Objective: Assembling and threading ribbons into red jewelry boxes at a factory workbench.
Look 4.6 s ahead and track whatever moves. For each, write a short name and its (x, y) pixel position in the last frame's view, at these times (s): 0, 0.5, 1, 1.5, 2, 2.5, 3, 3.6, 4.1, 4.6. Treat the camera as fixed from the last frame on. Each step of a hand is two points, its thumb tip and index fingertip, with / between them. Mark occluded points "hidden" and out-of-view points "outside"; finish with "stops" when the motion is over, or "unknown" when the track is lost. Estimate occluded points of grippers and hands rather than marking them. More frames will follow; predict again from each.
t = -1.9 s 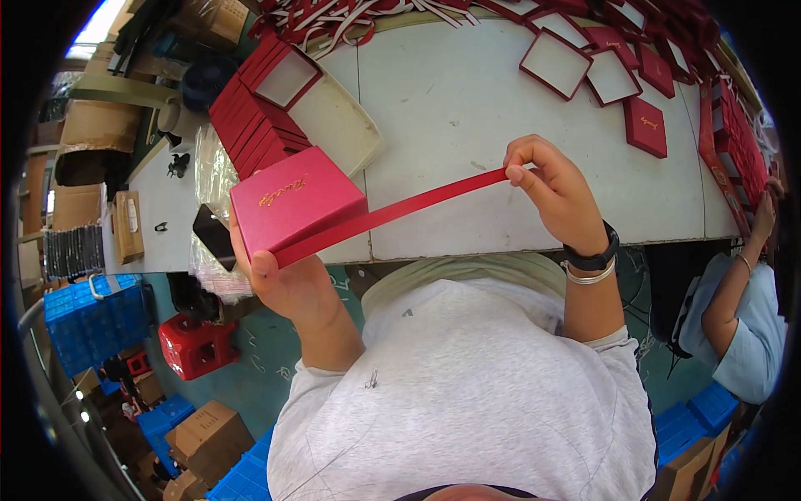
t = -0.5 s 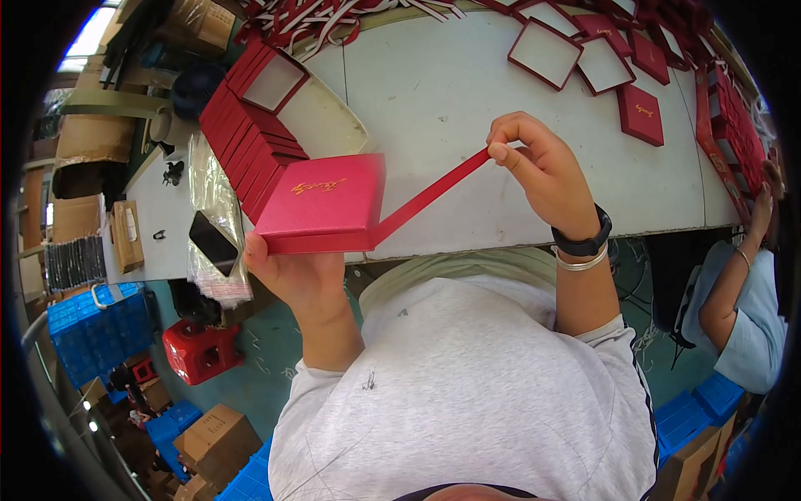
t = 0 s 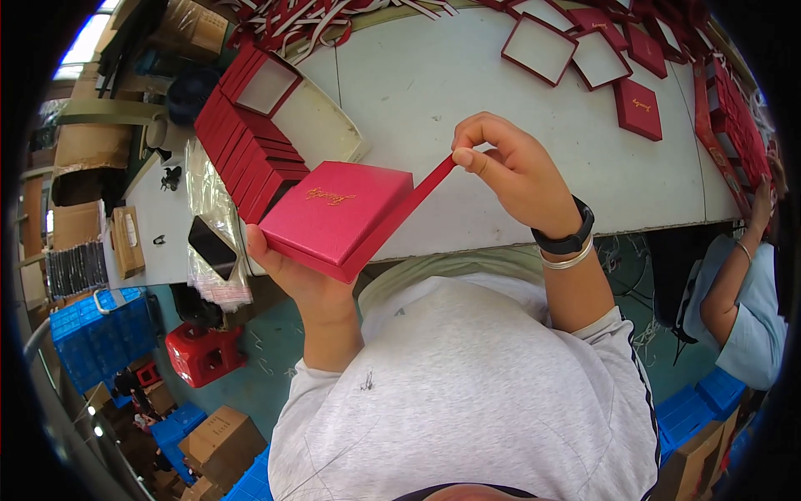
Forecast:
red jewelry box lid: (335, 215) (350, 226) (356, 242) (362, 257) (382, 249) (446, 240) (443, 205) (441, 273) (249, 95) (237, 96)
red ribbon strip: (392, 223) (432, 206) hidden hidden hidden hidden hidden hidden hidden hidden
left hand: (238, 236)/(289, 193) (248, 231)/(331, 170) (265, 212)/(395, 169) (300, 215)/(407, 185) (310, 231)/(359, 180) (423, 320)/(389, 176) (452, 298)/(356, 161) (390, 329)/(388, 231) (231, 390)/(207, 368) (186, 377)/(167, 367)
right hand: (458, 154)/(461, 153) (446, 168)/(449, 165) (416, 237)/(428, 222) (410, 264)/(427, 172) (433, 283)/(399, 267) (497, 184)/(438, 194) (481, 164)/(426, 164) (470, 207)/(452, 242) (317, 51)/(296, 62) (262, 81)/(266, 88)

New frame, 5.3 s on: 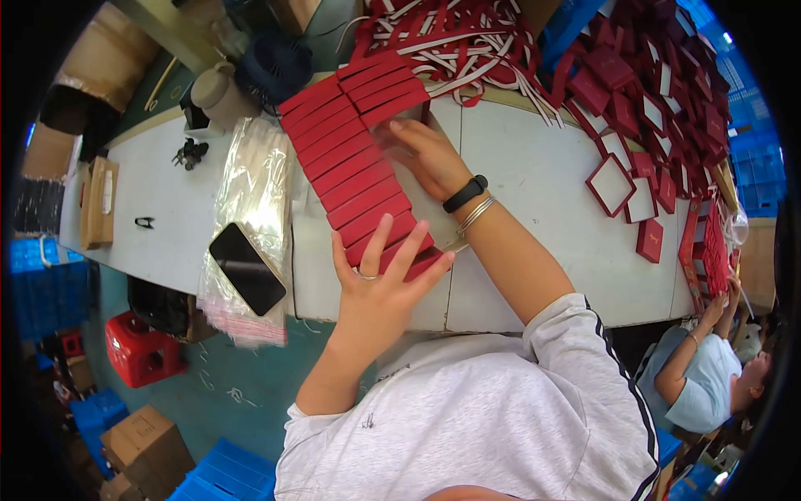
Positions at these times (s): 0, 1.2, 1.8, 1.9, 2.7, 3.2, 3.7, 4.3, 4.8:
red jewelry box lid: (396, 109) (383, 118) (379, 120) (380, 121) (397, 119) stops
red jewelry box lid: (611, 185) (611, 185) (611, 185) (611, 185) (615, 184) (579, 283) (566, 313) (511, 326) (488, 304)
left hand: (417, 275)/(441, 256) (431, 278)/(429, 256) (432, 278)/(428, 254) (435, 277)/(428, 252) (433, 261)/(435, 239) (531, 275)/(544, 263) (517, 336)/(538, 290) (505, 358)/(506, 342) (491, 321)/(467, 282)
right hand: (402, 120)/(386, 122) (388, 78)/(387, 64) (386, 80)/(384, 62) (388, 77)/(386, 60) (593, 199)/(603, 187) (601, 260)/(582, 249) (572, 262)/(551, 270) (455, 111)/(460, 73) (580, 214)/(575, 211)

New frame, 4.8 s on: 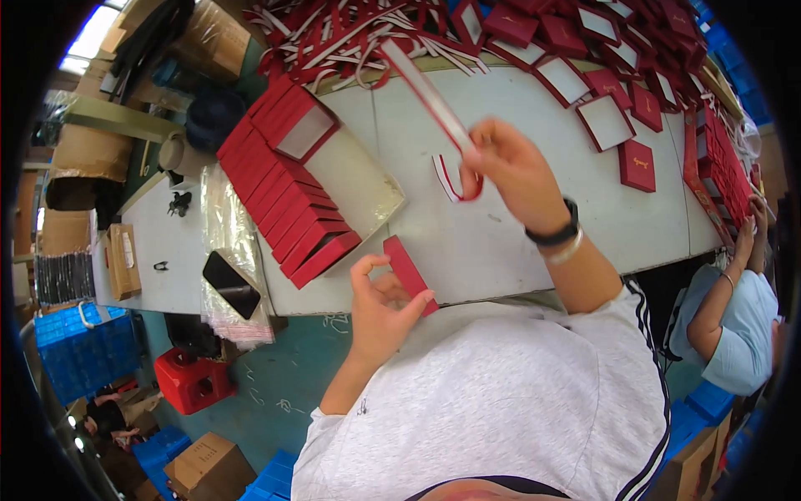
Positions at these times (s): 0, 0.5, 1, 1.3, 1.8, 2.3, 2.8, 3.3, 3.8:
red jewelry box lid: (409, 274) (485, 263) (491, 280) (486, 276) (474, 275) (473, 278) (470, 277) stops
red ribbon strip: (451, 125) (473, 271) (468, 273) (461, 271) (472, 274) (474, 278) (482, 263) (480, 284) (473, 260)
left hand: (427, 292)/(392, 255) (465, 276)/(467, 265) (471, 281)/(474, 273) (471, 282)/(477, 278) (474, 282)/(473, 283) (473, 288)/(474, 284) (473, 289)/(472, 284) (465, 287)/(469, 278) (469, 294)/(470, 288)
right hand: (470, 153)/(472, 153) (503, 292)/(503, 291) (505, 287)/(504, 276) (506, 291)/(506, 282) (496, 286)/(502, 280) (492, 286)/(494, 279) (494, 284)/(495, 275) (491, 289)/(491, 273) (481, 290)/(480, 282)

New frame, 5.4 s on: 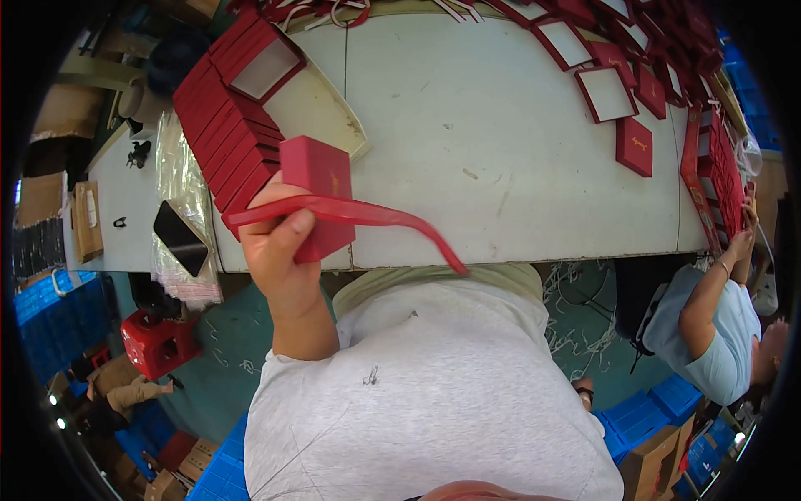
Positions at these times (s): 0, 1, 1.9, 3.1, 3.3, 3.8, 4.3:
red jewelry box lid: (318, 194) (390, 227) (456, 260) (451, 200) (461, 209) (443, 218) (445, 225)
red ribbon strip: (357, 213) (415, 333) (514, 293) (583, 301) (504, 283) (492, 277) (493, 279)
left hand: (295, 229)/(303, 207) (427, 316)/(422, 299) (490, 323)/(478, 298) (461, 239)/(462, 180) (463, 257)/(473, 208) (464, 283)/(475, 240) (453, 277)/(474, 241)
right hand: (577, 374)/(581, 370) (436, 324)/(430, 354) (537, 220)/(509, 243) (588, 359)/(596, 342) (515, 295)/(520, 286) (500, 283)/(510, 279) (500, 285)/(511, 279)

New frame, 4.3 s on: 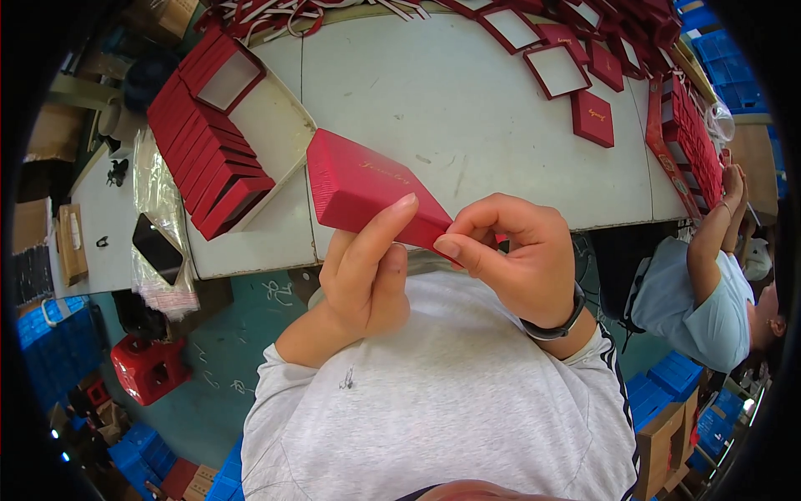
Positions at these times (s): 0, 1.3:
red jewelry box lid: (376, 188) (299, 171)
red ribbon strip: (432, 239) (378, 218)
left hand: (392, 242)/(402, 198) (240, 218)/(223, 178)
right hand: (442, 247)/(454, 241) (479, 193)/(482, 194)

